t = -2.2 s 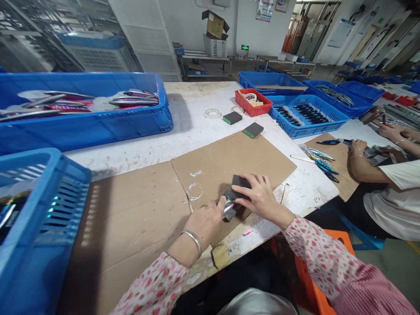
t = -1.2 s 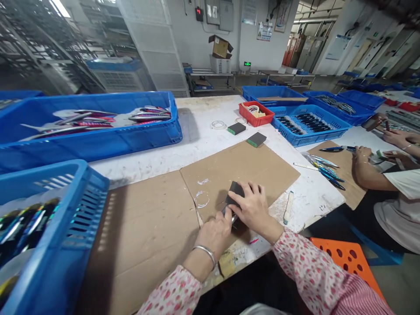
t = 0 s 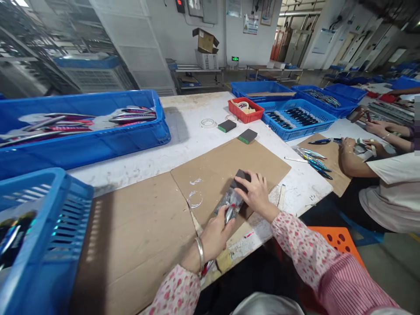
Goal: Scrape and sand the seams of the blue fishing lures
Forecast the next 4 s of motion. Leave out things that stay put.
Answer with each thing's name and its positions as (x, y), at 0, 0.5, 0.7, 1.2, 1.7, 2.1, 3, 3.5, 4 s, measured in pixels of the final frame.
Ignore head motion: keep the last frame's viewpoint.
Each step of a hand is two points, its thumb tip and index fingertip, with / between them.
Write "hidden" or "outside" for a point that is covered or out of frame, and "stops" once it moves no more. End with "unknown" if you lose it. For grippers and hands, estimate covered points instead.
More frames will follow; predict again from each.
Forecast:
dark sanding sponge with green edge: (242, 181) (247, 196) (249, 189) (250, 186) (253, 192) (245, 201) (240, 189) (241, 190) (253, 183)
blue, gold and silver fishing lure: (223, 224) (221, 225) (220, 227) (220, 224) (219, 228) (218, 231) (223, 227) (228, 224) (221, 215)
left hand: (234, 217)/(231, 210) (233, 216)/(232, 211) (233, 216)/(232, 211) (232, 216)/(232, 212) (233, 217)/(231, 213) (234, 216)/(231, 213) (234, 218)/(231, 212) (234, 221)/(232, 212) (221, 220)/(226, 204)
right hand: (236, 194)/(235, 185) (242, 200)/(241, 189) (244, 199)/(242, 189) (245, 201)/(242, 191) (249, 198)/(247, 189) (240, 205)/(238, 193) (234, 197)/(234, 186) (236, 195)/(236, 184) (252, 191)/(249, 182)

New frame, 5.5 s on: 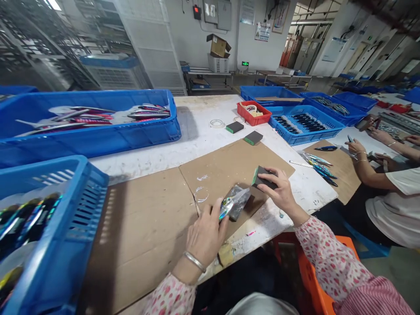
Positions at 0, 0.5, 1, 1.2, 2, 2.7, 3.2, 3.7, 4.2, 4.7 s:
dark sanding sponge with green edge: (264, 179) (249, 198) (250, 190) (248, 202) (248, 195) (249, 199) (249, 195) (256, 189) (253, 200) (251, 219)
blue, gold and silver fishing lure: (223, 212) (229, 221) (230, 219) (231, 222) (231, 222) (231, 223) (231, 223) (230, 221) stops
left hand: (224, 216)/(222, 202) (229, 226)/(226, 217) stops
right hand: (259, 185)/(258, 178) (243, 204)/(244, 195) (243, 203)/(244, 194) (242, 204)/(243, 195) (241, 202)/(242, 193) (241, 203)/(242, 195) (242, 206)/(242, 197) (249, 196)/(250, 185) (249, 221)/(245, 204) (255, 236)/(247, 219)

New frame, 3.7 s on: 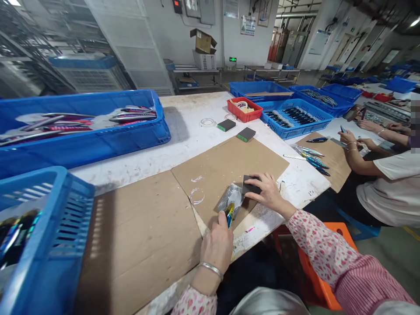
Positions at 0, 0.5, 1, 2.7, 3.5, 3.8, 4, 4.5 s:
dark sanding sponge with green edge: (251, 186) (250, 198) (249, 216) (225, 206) (244, 204) (229, 205) (237, 204) (242, 197)
blue, gold and silver fishing lure: (228, 220) (227, 220) (225, 221) hidden (210, 230) (210, 228) (210, 227) (220, 236)
right hand: (245, 193)/(245, 183) (247, 218)/(242, 201) (254, 232)/(245, 216) (226, 218)/(222, 204) (232, 215)/(230, 202) (227, 217)/(225, 204) (230, 216)/(228, 203) (239, 205)/(236, 195)

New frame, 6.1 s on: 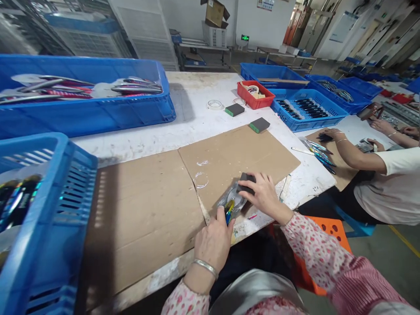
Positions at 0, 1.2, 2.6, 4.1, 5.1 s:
dark sanding sponge with green edge: (247, 184) (263, 184) stops
white-handled scraper knife: (285, 187) (290, 184) (263, 203) (261, 208) (286, 178)
left hand: (229, 221)/(221, 213) (225, 218)/(216, 213) (229, 211)/(222, 213) stops
right hand: (240, 201)/(238, 191) (287, 189)/(288, 184) (245, 203)/(241, 201) (239, 207)/(241, 208) (290, 174)/(283, 168)

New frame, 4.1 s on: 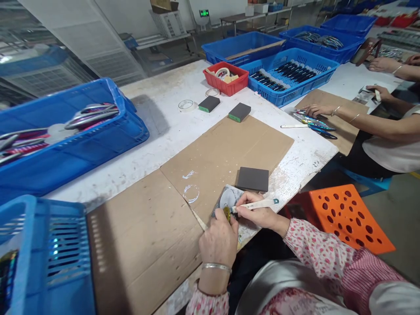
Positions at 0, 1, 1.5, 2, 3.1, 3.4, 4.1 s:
dark sanding sponge with green edge: (253, 179) (253, 179) (248, 176) (237, 184) (236, 196) (236, 197) (243, 181)
white-handled scraper knife: (257, 205) (280, 160) stops
right hand: (236, 209)/(239, 208) (284, 155)/(274, 150) (246, 185)/(241, 169) (236, 204)/(231, 190) (233, 204)/(230, 191) (233, 206)/(230, 191) (240, 193)/(237, 180)

